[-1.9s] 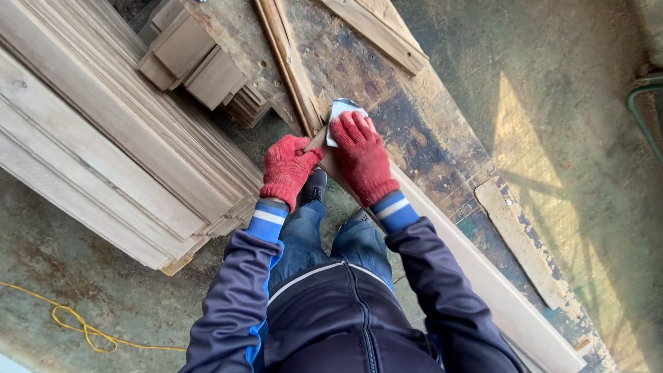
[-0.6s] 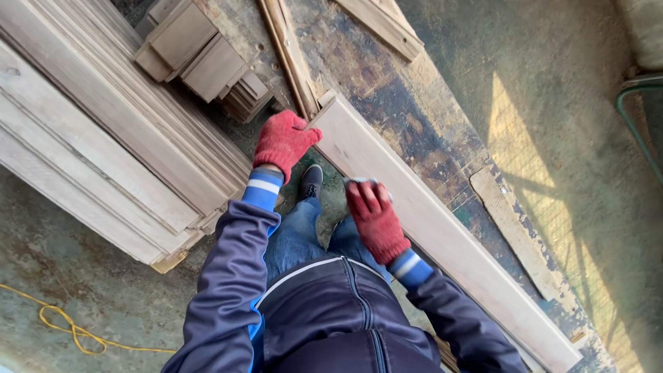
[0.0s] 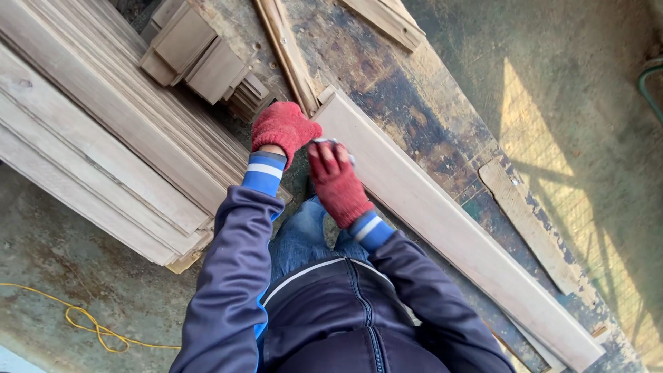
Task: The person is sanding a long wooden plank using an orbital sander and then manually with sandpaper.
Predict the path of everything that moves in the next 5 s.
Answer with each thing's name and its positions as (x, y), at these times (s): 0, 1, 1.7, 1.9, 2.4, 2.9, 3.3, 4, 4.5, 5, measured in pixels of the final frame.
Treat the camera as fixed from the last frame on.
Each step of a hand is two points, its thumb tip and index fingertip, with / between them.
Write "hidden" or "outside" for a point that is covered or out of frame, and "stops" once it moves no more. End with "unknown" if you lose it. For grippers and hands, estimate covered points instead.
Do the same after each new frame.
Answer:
folded piece of sandpaper: (330, 148) (395, 196) (444, 241) (493, 293) (448, 249) (490, 286) (525, 322) (539, 341) (553, 355) (575, 366)
long pale wooden plank: (448, 230) (481, 238) (483, 245) (481, 248) (485, 253) (488, 258) (487, 257) (487, 264) (525, 295) (531, 304)
left hand: (312, 128)/(302, 123) (417, 149)/(419, 119) (419, 157)/(429, 128) (417, 162)/(437, 137) (477, 209)/(499, 185) (484, 213)/(494, 185) (482, 211)/(495, 183) (475, 211)/(512, 197) (533, 293)/(545, 267) (533, 294)/(551, 272)
right hand: (319, 168)/(315, 155) (385, 214)/(384, 204) (436, 255)/(433, 243) (484, 300)/(480, 286) (441, 271)/(449, 250) (479, 304)/(488, 286) (514, 333)/(517, 315) (524, 349)/(535, 334) (541, 354)/(541, 344) (560, 361)/(573, 355)

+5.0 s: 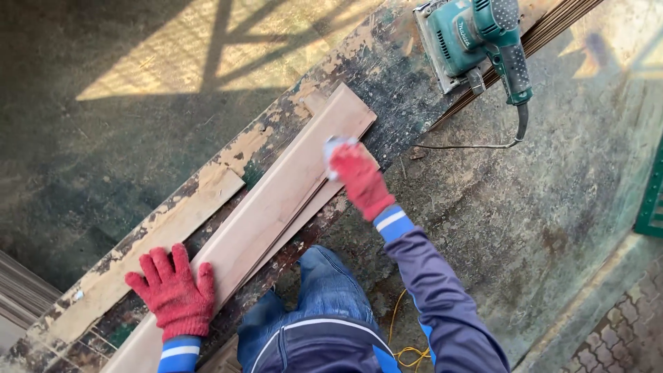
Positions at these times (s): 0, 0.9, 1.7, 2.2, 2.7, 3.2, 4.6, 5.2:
folded piece of sandpaper: (339, 154) (330, 158) (338, 151) (289, 213) (313, 188) (356, 127) (359, 115) (339, 148)
long pale wooden plank: (234, 249) (231, 252) (230, 252) (224, 251) (222, 257) (221, 261) (218, 263) (215, 266)
right hand: (334, 171)/(321, 163) (329, 169)/(324, 160) (326, 164)/(330, 148) (291, 229)/(282, 210) (313, 200)/(307, 191) (335, 145)/(342, 133) (344, 133)/(349, 121) (328, 165)/(327, 158)

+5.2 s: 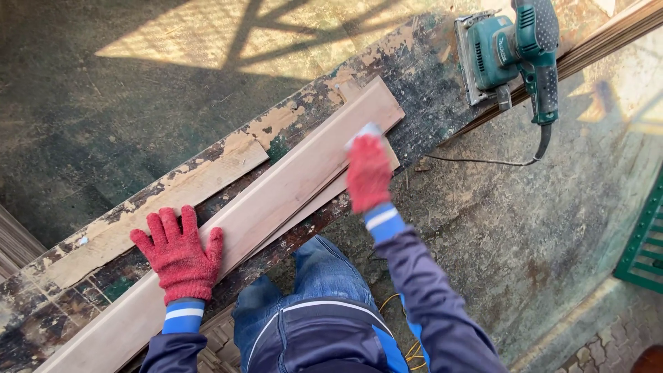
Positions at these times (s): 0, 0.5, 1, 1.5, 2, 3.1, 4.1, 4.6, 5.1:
folded piece of sandpaper: (366, 138) (382, 121) (360, 136) (335, 157) (297, 195) (264, 203) (239, 226) (232, 243) (242, 227)
long pale wooden plank: (230, 230) (231, 232) (205, 251) (197, 260) (177, 281) (168, 288) (179, 279) (178, 283) (174, 287)
left hand: (218, 228)/(186, 207) (219, 231)/(187, 208) (214, 231)/(178, 211) (89, 320)/(29, 320) (88, 322)/(28, 320) (86, 323)/(26, 322) (89, 322)/(34, 321) stops
right hand: (352, 152)/(353, 145) (346, 145)/(345, 139) (349, 154)/(347, 144) (322, 171)/(324, 167) (292, 211)/(291, 202) (257, 221)/(255, 213) (247, 239)/(233, 233) (244, 253)/(226, 251) (245, 239)/(241, 231)

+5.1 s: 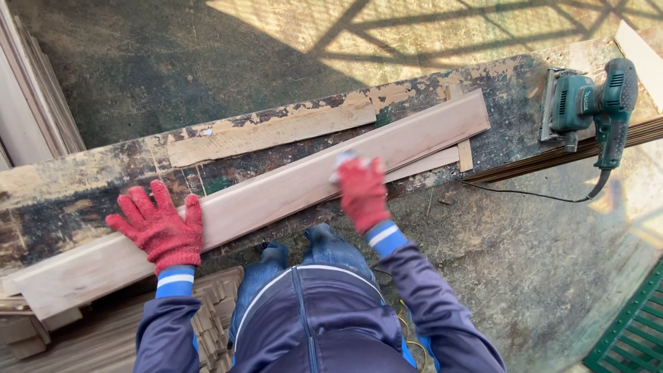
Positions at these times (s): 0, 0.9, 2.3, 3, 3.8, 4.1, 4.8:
folded piece of sandpaper: (346, 164) (323, 181) (405, 130) (418, 127) (446, 131) (422, 144) (368, 168)
long pale wooden plank: (267, 197) (270, 197) (277, 192) (288, 191) stops
left hand: (195, 199)/(155, 180) (197, 196)/(156, 176) (196, 198)/(153, 182) (195, 194)/(147, 198) stops
right hand: (344, 175)/(344, 166) (393, 147)/(404, 144) (393, 143)/(395, 146) (413, 141)/(412, 140) (438, 143)/(438, 140) (420, 156)/(418, 147) (373, 175)/(368, 162)

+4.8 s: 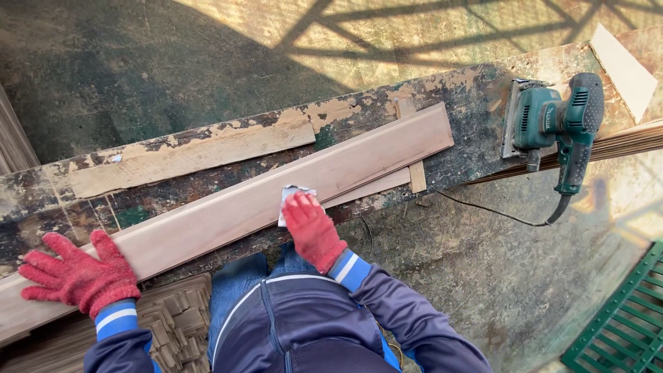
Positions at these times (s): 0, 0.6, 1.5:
folded piece of sandpaper: (295, 201) (267, 194) (103, 285)
long pale wooden plank: (223, 217) (211, 220) (210, 227)
left hand: (96, 233)/(42, 237) (101, 230)/(45, 234) outside
right hand: (301, 208)/(294, 194) (274, 214)/(260, 203) (129, 303)/(97, 298)

